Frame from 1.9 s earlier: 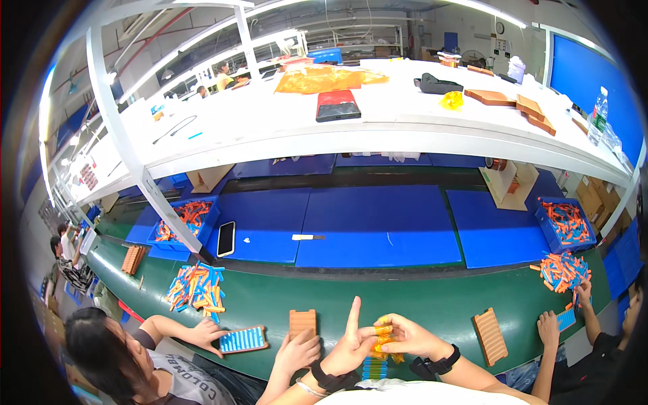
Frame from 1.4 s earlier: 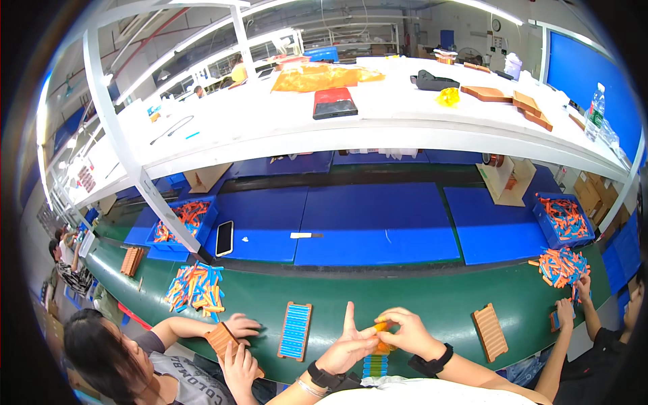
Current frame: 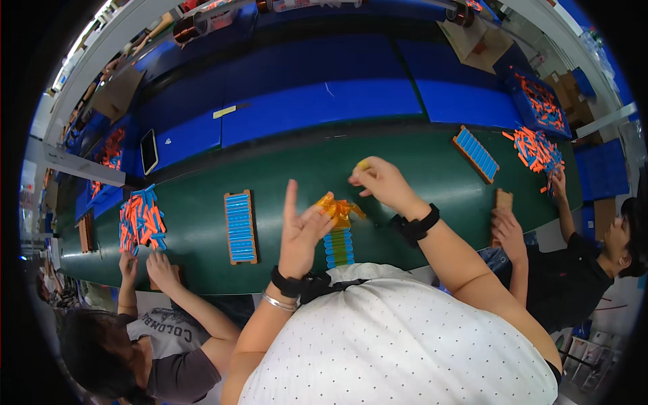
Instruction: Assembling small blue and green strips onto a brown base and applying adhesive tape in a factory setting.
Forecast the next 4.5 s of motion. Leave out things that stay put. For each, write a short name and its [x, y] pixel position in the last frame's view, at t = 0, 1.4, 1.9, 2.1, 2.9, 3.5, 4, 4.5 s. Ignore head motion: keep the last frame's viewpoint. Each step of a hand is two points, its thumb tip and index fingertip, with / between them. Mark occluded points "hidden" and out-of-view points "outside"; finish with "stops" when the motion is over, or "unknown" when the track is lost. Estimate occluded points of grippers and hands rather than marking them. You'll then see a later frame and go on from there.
crumpled amber tape wad: [337, 210] [399, 194] [312, 163] [283, 177] [304, 171] stops
taped row of blue strips: [338, 246] [358, 242] [332, 231] [318, 236] [323, 227] stops
blade with yellow taped handle: [229, 110] [229, 110] [229, 110] [229, 110] [256, 99] [354, 161] [325, 189] hidden
left hand: [323, 216]/[296, 181] [200, 249]/[217, 228] [334, 183]/[323, 167] [309, 183]/[305, 173] [308, 170]/[307, 165] [308, 178]/[301, 167] stops
right hand: [354, 177]/[354, 176] [383, 192]/[377, 194] [319, 151]/[306, 148] [296, 166]/[279, 147] [264, 100]/[251, 99] [361, 175]/[356, 169] [334, 191]/[330, 188] [346, 185]/[338, 185]

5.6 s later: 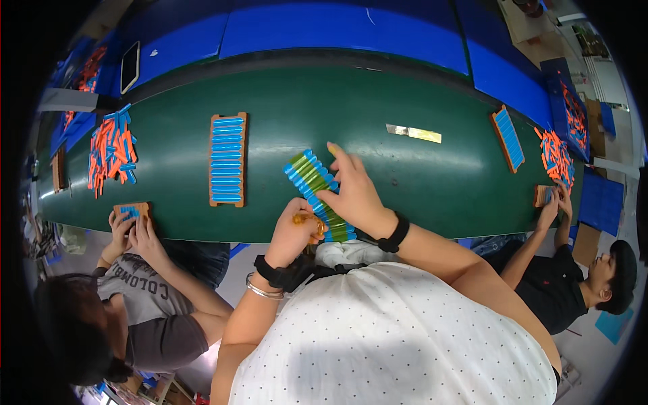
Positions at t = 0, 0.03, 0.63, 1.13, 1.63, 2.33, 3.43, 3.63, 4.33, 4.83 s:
crumpled amber tape wad: [307, 223] [306, 224] [257, 214] [247, 230] [291, 280] hidden hidden hidden hidden hidden
taped row of blue strips: [319, 194] [321, 196] [358, 235] [364, 228] [348, 211] hidden hidden hidden hidden hidden
left hand: [312, 224]/[314, 206] [311, 226]/[313, 208] [261, 198]/[261, 198] [277, 224]/[261, 209] [305, 303]/[295, 264] [378, 290]/[400, 265] [331, 222]/[331, 221] [332, 213]/[335, 209] [378, 74]/[383, 71] [332, 27]/[342, 27]
right hand: [322, 192]/[331, 145] [323, 196]/[333, 145] [371, 253]/[359, 242] [372, 246]/[368, 241] [357, 223]/[350, 216] [379, 266]/[359, 259] unknown

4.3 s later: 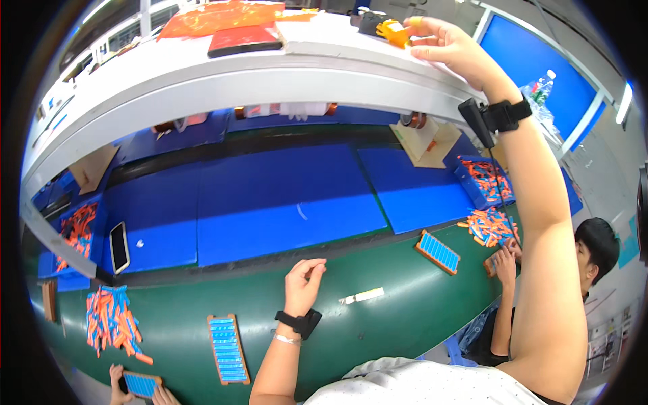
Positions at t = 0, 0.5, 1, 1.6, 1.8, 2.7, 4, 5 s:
amber tape roll: [240, 112] [240, 112] [240, 112] [237, 105] [245, 106] [253, 100] [265, 93] [271, 90]
left hand: [321, 266]/[324, 262] [279, 236]/[286, 232] [251, 246]/[266, 228] stops
right hand: [413, 45]/[403, 29] [472, 38]/[471, 17] [248, 138]/[252, 129] [241, 108]/[243, 99] [249, 114]/[250, 101] [248, 109]/[251, 103] [252, 109]/[257, 102] [250, 106]/[254, 114]

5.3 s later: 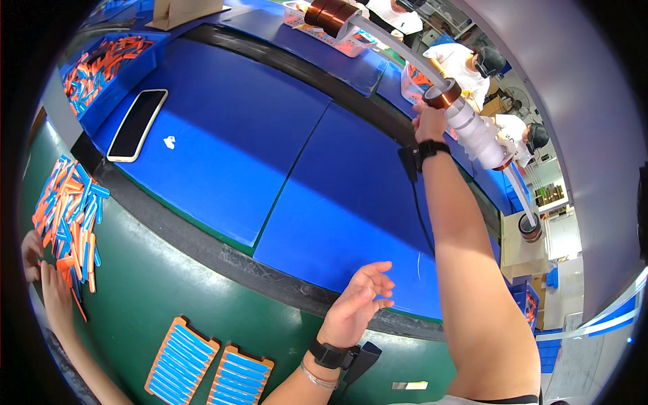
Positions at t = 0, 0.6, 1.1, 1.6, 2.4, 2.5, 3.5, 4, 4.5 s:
blade with yellow taped handle: [409, 385] [409, 385] [409, 385] [409, 385] [409, 385] [409, 385] outside outside outside
amber tape roll: [442, 93] [483, 135] [535, 235] [527, 259] stops
long amber tape strip: hidden [454, 260] [407, 325] [392, 355] [386, 351] [376, 357] [367, 358] [361, 362] [360, 361]
left hand: [364, 287]/[385, 265] [367, 258]/[385, 246] [389, 257]/[403, 235] outside outside outside outside outside outside
right hand: [424, 102]/[420, 105] [432, 362]/[414, 365] outside outside outside outside outside outside outside

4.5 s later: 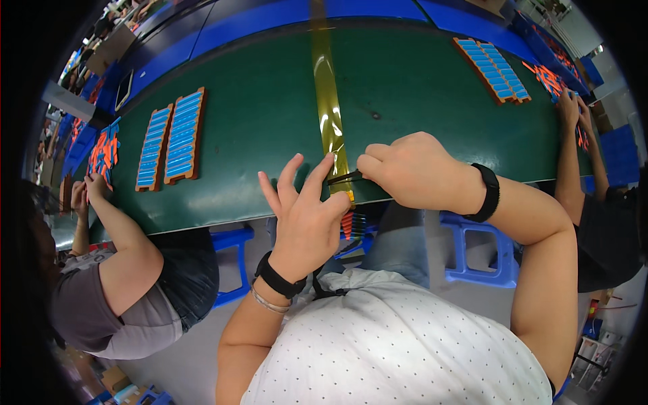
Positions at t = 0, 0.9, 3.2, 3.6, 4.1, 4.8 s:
blade with yellow taped handle: [351, 176] [458, 133] [431, 148] [438, 144] [440, 140] [293, 207]
long amber tape strip: [325, 86] [324, 54] stops
left hand: [334, 209]/[341, 211] [323, 168]/[320, 160] [172, 156]/[183, 151] [174, 152]/[183, 148] [181, 136]/[191, 135] [214, 113]/[225, 114]
right hand: [379, 177]/[379, 171] [382, 176]/[370, 120] [436, 156]/[426, 132] [438, 154]/[439, 144] [436, 147]/[439, 140] [256, 258]/[283, 199]

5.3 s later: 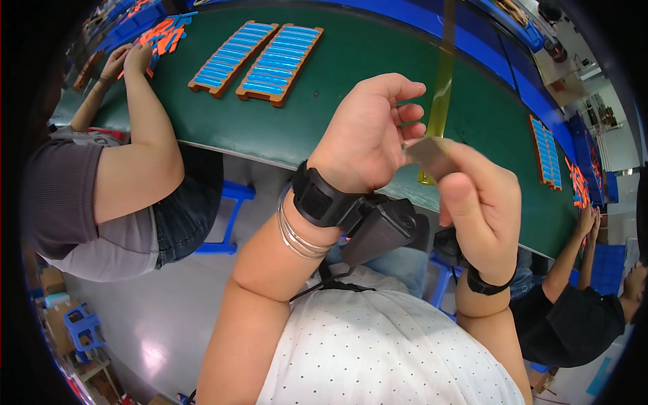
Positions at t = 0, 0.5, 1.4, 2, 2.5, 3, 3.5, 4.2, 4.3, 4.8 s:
blade with yellow taped handle: [433, 160] [418, 182] [510, 138] [479, 49] stops
long amber tape strip: [443, 81] [443, 81] [443, 81] [443, 81] [443, 81] [442, 74] [452, 70] [473, 65] [479, 66] [478, 77]
brown tray of blue strips: [280, 63] [280, 63] [280, 63] [282, 56] [332, 99] [363, 116] [363, 119] [445, 141] [447, 143] [442, 139]
left hand: [414, 82]/[416, 90] [410, 82]/[410, 91] [293, 112]/[243, 80] [280, 105]/[247, 61] [324, 152]/[295, 91] [351, 168]/[330, 107] [352, 172]/[331, 115] [433, 194]/[421, 125] [427, 184]/[410, 118] [388, 50]/[399, 56]
right hand: [427, 180]/[428, 159] [406, 194]/[431, 186] [521, 152]/[517, 133] [453, 68]/[456, 61] [430, 141]/[448, 95] [436, 143]/[447, 105] [449, 147]/[466, 94] [464, 160]/[474, 102] [465, 168]/[476, 104] [469, 181]/[470, 107]

